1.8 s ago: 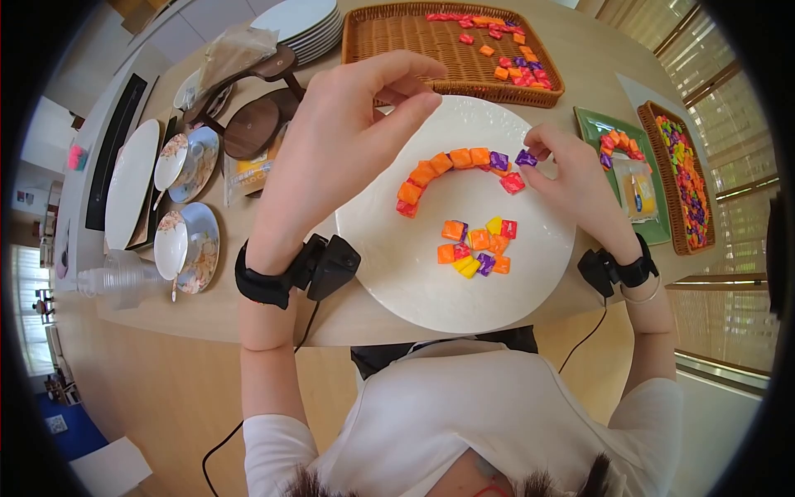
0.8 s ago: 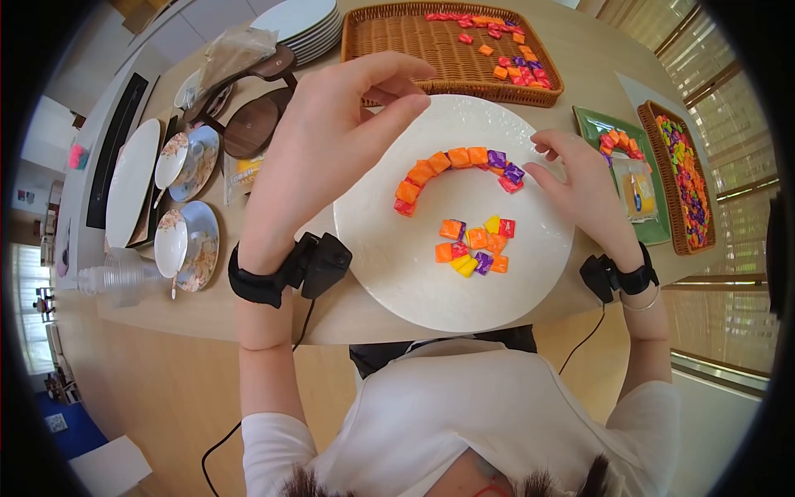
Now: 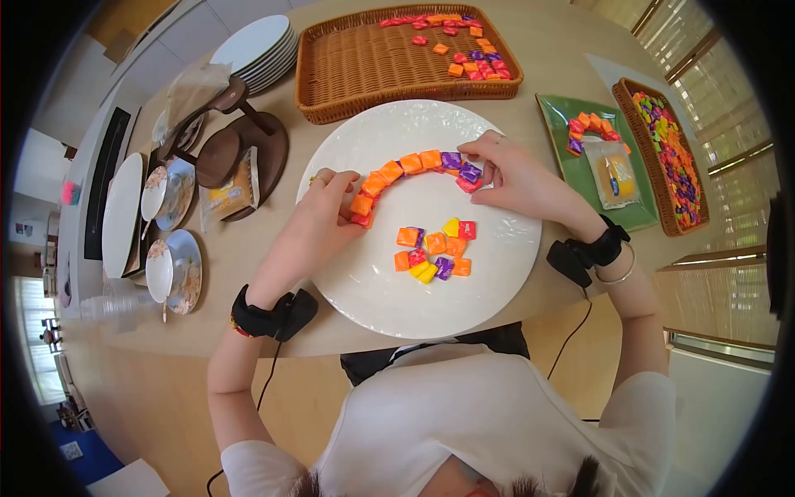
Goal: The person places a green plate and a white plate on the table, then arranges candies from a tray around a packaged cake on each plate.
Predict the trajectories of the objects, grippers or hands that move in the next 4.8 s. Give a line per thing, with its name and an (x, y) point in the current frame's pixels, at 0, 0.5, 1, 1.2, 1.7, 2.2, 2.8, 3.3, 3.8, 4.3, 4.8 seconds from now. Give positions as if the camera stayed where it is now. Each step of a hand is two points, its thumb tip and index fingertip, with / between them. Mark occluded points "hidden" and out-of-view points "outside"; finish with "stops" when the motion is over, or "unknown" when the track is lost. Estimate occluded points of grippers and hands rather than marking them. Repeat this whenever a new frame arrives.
left hand: (360, 229)/(357, 179) (364, 225)/(362, 182) (369, 226)/(362, 180) (370, 215)/(347, 165) (400, 179)/(391, 162) (402, 175)/(391, 163) (363, 227)/(349, 172) (365, 226)/(358, 179) (363, 220)/(348, 188) (371, 216)/(356, 201) (364, 218)/(353, 206)
right hand: (478, 199)/(461, 154) (475, 196)/(462, 159) (471, 198)/(456, 156) (471, 193)/(462, 146) (431, 171)/(423, 156) (428, 165)/(422, 155) (468, 178)/(469, 146) (473, 189)/(476, 166) stops

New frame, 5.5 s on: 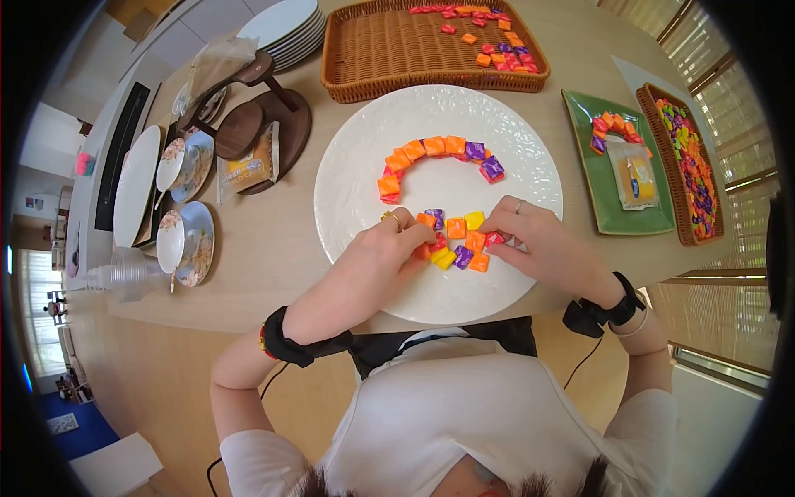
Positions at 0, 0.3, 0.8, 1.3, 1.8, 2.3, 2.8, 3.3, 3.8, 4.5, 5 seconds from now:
orange wrapped candy: (425, 221) (425, 221) (423, 223) (413, 235) (403, 247) (403, 247) (403, 247) (400, 255) (401, 265) (388, 258) (388, 217)
orange wrapped candy: (456, 227) (456, 227) (456, 227) (456, 227) (456, 227) (456, 227) (456, 227) (456, 238) (409, 234) (388, 219) hidden
yellow wrapped candy: (473, 220) (473, 220) (473, 220) (480, 235) stops
purple wrapped candy: (436, 219) (436, 219) (436, 219) (428, 234) (417, 257) stops
orange wrapped candy: (422, 251) (405, 257) (410, 277) stops
red wrapped candy: (494, 239) (504, 235) (492, 245) (495, 257) stops
left hand: (421, 264)/(429, 240) (401, 266)/(410, 248) (410, 270)/(419, 249) (406, 266)/(419, 242) (384, 207)/(381, 148) (392, 201)/(393, 152) (375, 200)/(369, 152) (404, 266)/(414, 244) (397, 273)/(403, 254) (383, 270)/(383, 258) (378, 226)/(382, 209)
right hand: (492, 247)/(486, 233) (504, 245)/(501, 231) (500, 251)/(496, 231) (499, 252)/(485, 237) (501, 189)/(488, 138) (492, 186)/(479, 146) (504, 178)/(498, 132) (469, 248)/(457, 233) (412, 232)/(414, 232) (406, 227)/(411, 220) (449, 225)/(459, 222)

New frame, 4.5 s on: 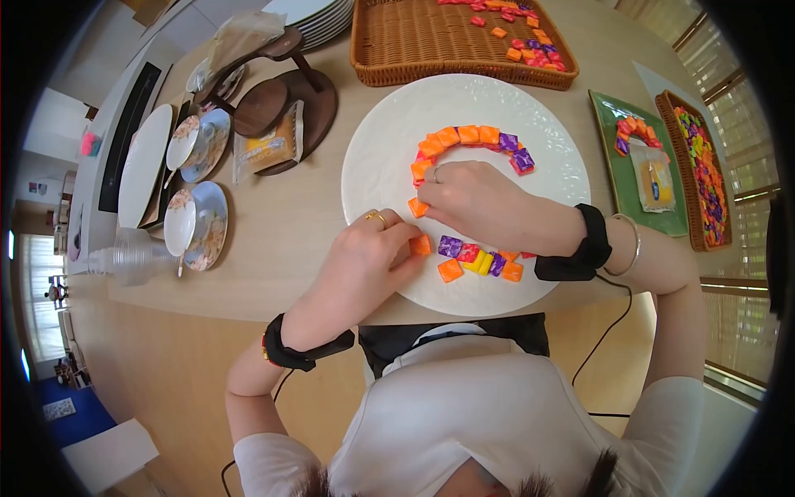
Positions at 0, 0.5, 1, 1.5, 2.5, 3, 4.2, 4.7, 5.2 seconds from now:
orange wrapped candy: (420, 246) (420, 204) (423, 200) hidden hidden hidden hidden hidden hidden
yellow wrapped candy: (516, 228) (516, 228) (488, 227) (451, 212) (420, 195) stops
purple wrapped candy: (450, 246) (450, 246) (450, 246) (450, 246) (450, 246) (446, 220) hidden hidden hidden
orange wrapped candy: (450, 270) (450, 270) (450, 270) (450, 270) (450, 270) (453, 266) (442, 223) stops
left hand: (415, 259)/(415, 245) (409, 212)/(415, 195) (413, 212)/(409, 200) (435, 232)/(428, 202) (418, 212)/(412, 192) (451, 284)/(443, 259) (433, 239)/(436, 224) (426, 245)/(437, 222) (436, 240)/(437, 228)
right hand: (438, 215)/(444, 209) (486, 215)/(495, 213) (498, 239)/(492, 220) (471, 231)/(444, 202) (466, 251)/(462, 236) (453, 232)/(458, 219) (487, 248)/(483, 236) (477, 273)/(469, 257) (474, 271)/(475, 257)

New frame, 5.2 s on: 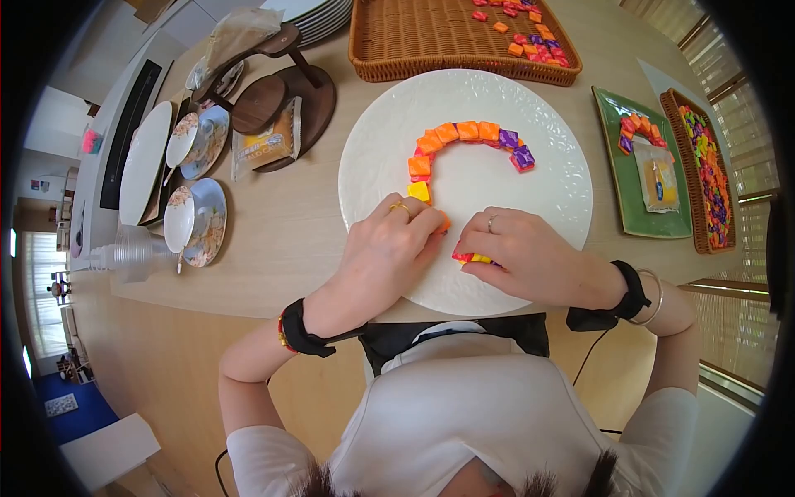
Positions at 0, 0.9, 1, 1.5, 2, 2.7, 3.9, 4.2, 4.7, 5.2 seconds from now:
packaged yellow cake: (267, 139) (267, 139) (267, 139) (267, 139) (267, 139) (273, 135) (514, 226) (530, 197) (485, 190) (482, 193)
red wrapped candy: (462, 256) (454, 246) (452, 245) (445, 243) stops
left hand: (434, 238)/(434, 226) (421, 247)/(421, 225) (422, 247)/(422, 225) (419, 250)/(419, 228) (364, 219)/(358, 204) (292, 142)/(232, 121) (498, 283)/(539, 163) (424, 202)/(393, 116) (418, 230)/(423, 186) (425, 247)/(432, 216)
right hand: (472, 270)/(473, 256) (466, 252)/(458, 235) (465, 250)/(457, 234) (453, 248)/(452, 226) (490, 223)/(489, 193) (537, 243)/(534, 227) (530, 235)/(514, 188) (552, 205)/(543, 167) (503, 198)/(505, 165) (508, 223)/(515, 167)

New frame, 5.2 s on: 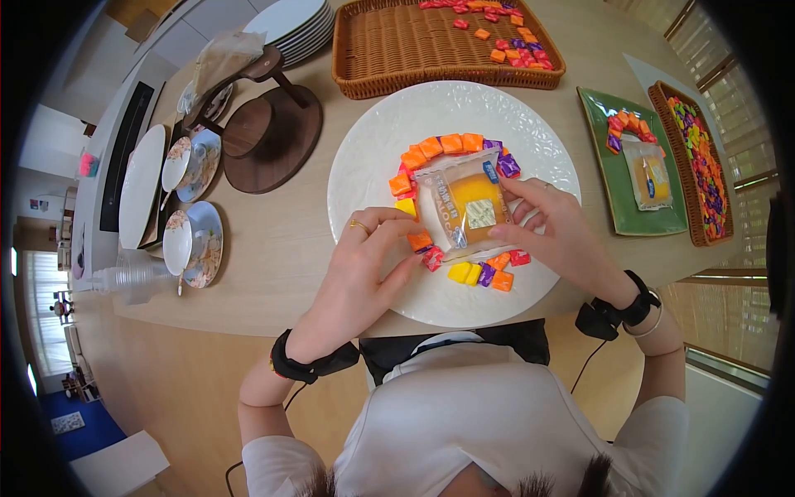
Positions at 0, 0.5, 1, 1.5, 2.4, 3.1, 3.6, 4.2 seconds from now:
red wrapped candy: (519, 257) (519, 257) (519, 257) (528, 255) (519, 193) stops
yellow wrapped candy: hidden (515, 237) (515, 237) (515, 237) (515, 237) (512, 258) (525, 245) (527, 224)
left hand: (413, 263)/(418, 232) (340, 231)/(327, 190) (340, 232)/(344, 192) (437, 293)/(449, 274) stops
right hand: (495, 234)/(500, 177) (571, 194)/(580, 155) (560, 237)/(573, 213) (531, 262)/(543, 248) (527, 207)/(533, 195) (520, 269)/(518, 243) (535, 259)/(546, 249) (533, 230)/(541, 219)

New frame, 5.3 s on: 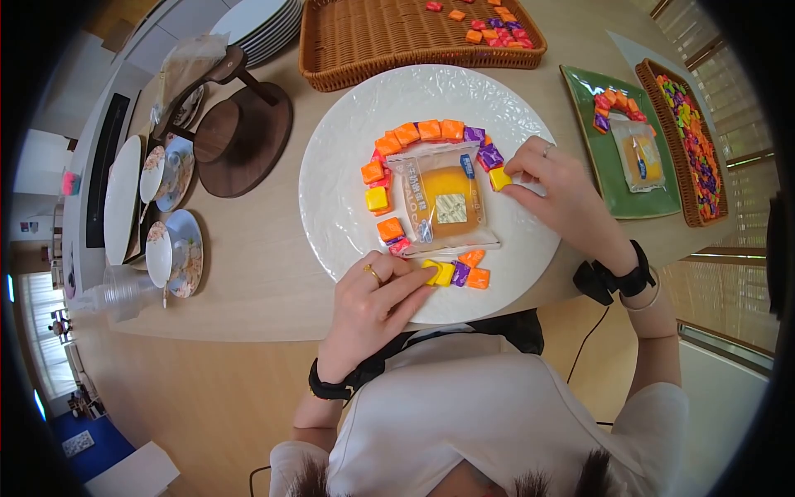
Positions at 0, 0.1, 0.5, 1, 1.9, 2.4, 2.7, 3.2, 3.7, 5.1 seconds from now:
yellow wrapped candy: (431, 267) (430, 267) (437, 289) (512, 215) (503, 206) stops
yellow wrapped candy: (445, 273) (445, 273) (445, 273) (445, 273) (442, 272) (446, 272) (446, 271) (445, 273) (445, 274) (445, 296)
orange wrapped candy: (478, 278) (478, 278) (478, 278) (478, 278) (478, 278) (483, 279) (485, 286) (501, 273) (508, 202) (504, 203)
orange wrapped candy: (472, 257) (472, 257) (472, 257) (472, 257) (472, 257) (472, 257) (472, 257) (472, 257) (472, 257) (518, 202)
left hand: (424, 290)/(429, 271) (423, 289)/(428, 271) (418, 301)/(426, 281) (384, 264)/(396, 250) (424, 289)/(433, 276) (437, 288)/(443, 275) (435, 289)/(441, 277) (434, 291)/(439, 279) (435, 290)/(440, 279) (440, 309)/(444, 288)
right hand: (508, 193)/(512, 173) (510, 192)/(516, 174) (477, 292)/(472, 268) (522, 211)/(516, 200) (508, 271)/(513, 256) (493, 291)/(509, 281) (495, 301)/(503, 291) (508, 283)/(508, 271) (517, 214)/(523, 200) (519, 215)/(522, 194)

